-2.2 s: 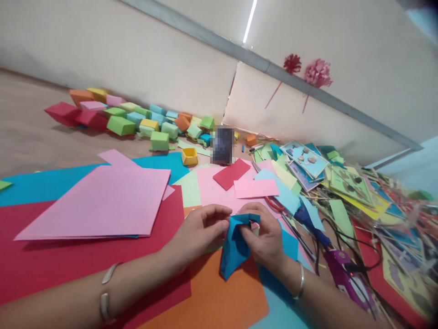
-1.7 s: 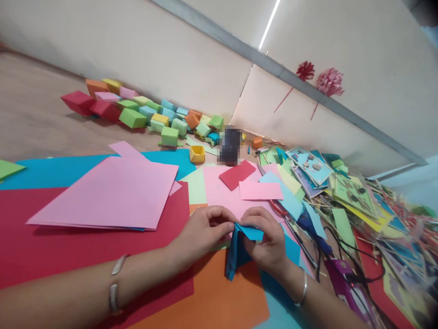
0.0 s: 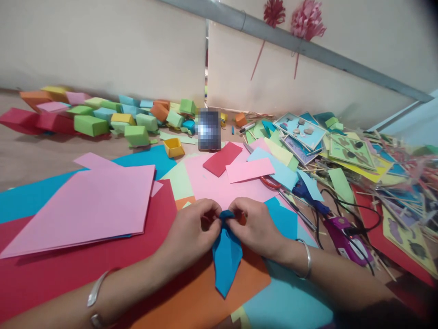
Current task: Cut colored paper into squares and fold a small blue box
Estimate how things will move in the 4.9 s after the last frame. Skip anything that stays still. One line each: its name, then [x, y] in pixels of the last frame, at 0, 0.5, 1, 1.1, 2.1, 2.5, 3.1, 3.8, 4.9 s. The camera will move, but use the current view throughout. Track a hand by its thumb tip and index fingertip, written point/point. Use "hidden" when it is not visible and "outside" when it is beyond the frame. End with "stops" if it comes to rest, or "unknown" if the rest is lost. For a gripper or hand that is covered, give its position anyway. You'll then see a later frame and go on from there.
blue folded paper box: [227, 251] [226, 253] [230, 251] [230, 249] [227, 254] [220, 251] [218, 223] [236, 201] [221, 203]
left hand: [219, 219]/[221, 221] [217, 221]/[220, 224] [226, 217]/[222, 217] [224, 217]/[222, 217] [218, 218]/[216, 230] [204, 221]/[211, 229] [215, 203]/[220, 183] [234, 223]/[237, 220] [220, 213]/[222, 212]
right hand: [231, 218]/[231, 221] [239, 223]/[230, 224] [235, 224]/[226, 225] [232, 223]/[225, 222] [228, 221]/[229, 228] [232, 219]/[233, 235] [234, 203]/[236, 213] [226, 204]/[233, 215] [234, 207]/[238, 215]

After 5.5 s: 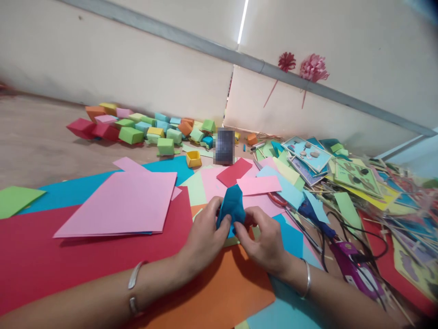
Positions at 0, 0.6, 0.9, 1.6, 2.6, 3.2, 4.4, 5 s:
blue folded paper box: [231, 209] [234, 217] [238, 224] [236, 223] [242, 219] [244, 224] stops
left hand: [230, 214]/[227, 217] [231, 218]/[238, 219] [228, 220]/[241, 219] [224, 218]/[233, 218] [234, 219]/[239, 216] [241, 218]/[244, 208] [240, 216]/[236, 219] [239, 214]/[248, 215]
right hand: [239, 220]/[241, 224] [243, 219]/[244, 218] [243, 221]/[243, 224] [240, 222]/[238, 220] [247, 215]/[241, 214] [249, 215]/[244, 214] [248, 216]/[252, 219] [262, 219]/[246, 223]

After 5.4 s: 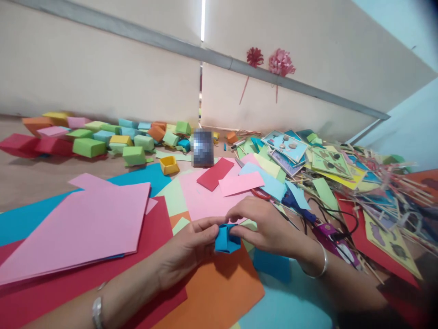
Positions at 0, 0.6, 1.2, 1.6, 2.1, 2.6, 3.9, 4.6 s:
blue folded paper box: [227, 239] [232, 249] [231, 250] [230, 246] [230, 244] [230, 249] [220, 223] [195, 184]
left hand: [223, 226]/[233, 221] [231, 240]/[239, 235] [231, 234]/[236, 253] [228, 232]/[236, 244] [229, 233]/[235, 241] [230, 236]/[236, 246] [215, 220]/[225, 214] [224, 234]/[240, 236]
right hand: [229, 229]/[228, 226] [232, 227]/[226, 236] [235, 238]/[237, 245] [232, 234]/[234, 242] [234, 235]/[214, 220] [233, 238]/[234, 245] [231, 221]/[224, 209] [201, 189]/[198, 189]

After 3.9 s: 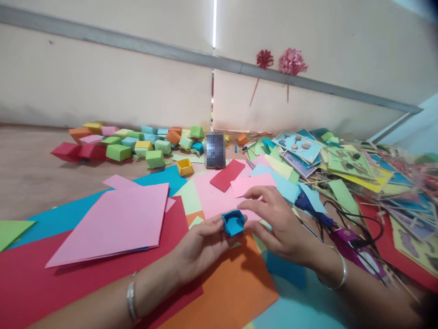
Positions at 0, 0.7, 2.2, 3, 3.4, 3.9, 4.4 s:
blue folded paper box: [233, 223] [210, 185] [185, 158] [188, 159] [226, 195] [228, 198] [227, 201]
open yellow paper box: [185, 167] [185, 167] [185, 167] [188, 169] [222, 208] [229, 211] [229, 214]
left hand: [229, 220]/[238, 214] [238, 233]/[253, 236] [241, 243]/[251, 244] [216, 205]/[212, 202] [219, 218]/[221, 207] [225, 213]/[227, 214] [223, 212]/[224, 216]
right hand: [245, 221]/[238, 209] [215, 189]/[213, 189] [192, 160]/[191, 164] [196, 163]/[199, 169] [234, 200]/[231, 205] [235, 203]/[233, 205] [234, 207]/[230, 207]

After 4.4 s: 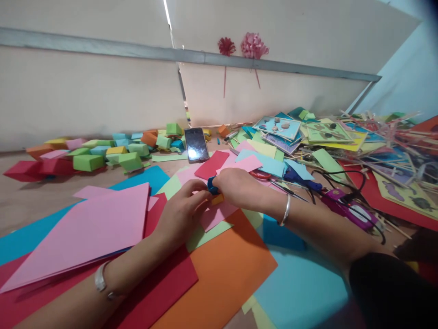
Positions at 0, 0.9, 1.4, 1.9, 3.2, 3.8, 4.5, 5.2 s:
open yellow paper box: [216, 198] [215, 199] [214, 198] [215, 198] [208, 193] [206, 196] stops
left hand: [208, 197]/[211, 201] [215, 195]/[219, 198] [214, 198]/[218, 195] [208, 200]/[207, 182] [208, 196]/[202, 187] [203, 198]/[208, 193] [205, 198]/[210, 193] [203, 200]/[203, 177]

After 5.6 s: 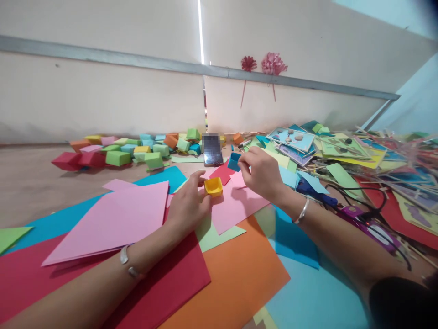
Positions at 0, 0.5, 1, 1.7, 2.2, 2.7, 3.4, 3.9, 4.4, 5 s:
blue folded paper box: [235, 162] [225, 182] stops
open yellow paper box: [214, 187] [197, 177] [193, 180] stops
small pink paper rectangle: [240, 180] [240, 180] [242, 178] [257, 250] [238, 217] [248, 242] [229, 229] [235, 227] [235, 235] [242, 238]
thin metal knife: [300, 203] [300, 203] [300, 203] [300, 203] [300, 203] [298, 198] [255, 190] [256, 206] [258, 202] [257, 212]
left hand: [208, 194]/[206, 173] [195, 181]/[194, 181] [231, 212]/[233, 214] [252, 239]/[240, 204] [242, 222]/[232, 215] [239, 233]/[247, 219] [223, 212]/[222, 215] [225, 207]/[223, 216] [230, 224]/[229, 217] [235, 225]/[227, 230]
right hand: [242, 162]/[239, 168] [230, 182]/[230, 186] [254, 179]/[246, 174] [287, 242]/[267, 232] [333, 240]/[317, 231] [314, 210]/[309, 211] [275, 200]/[265, 196] [281, 204]/[270, 205] [287, 201]/[271, 202] [288, 204]/[271, 207]

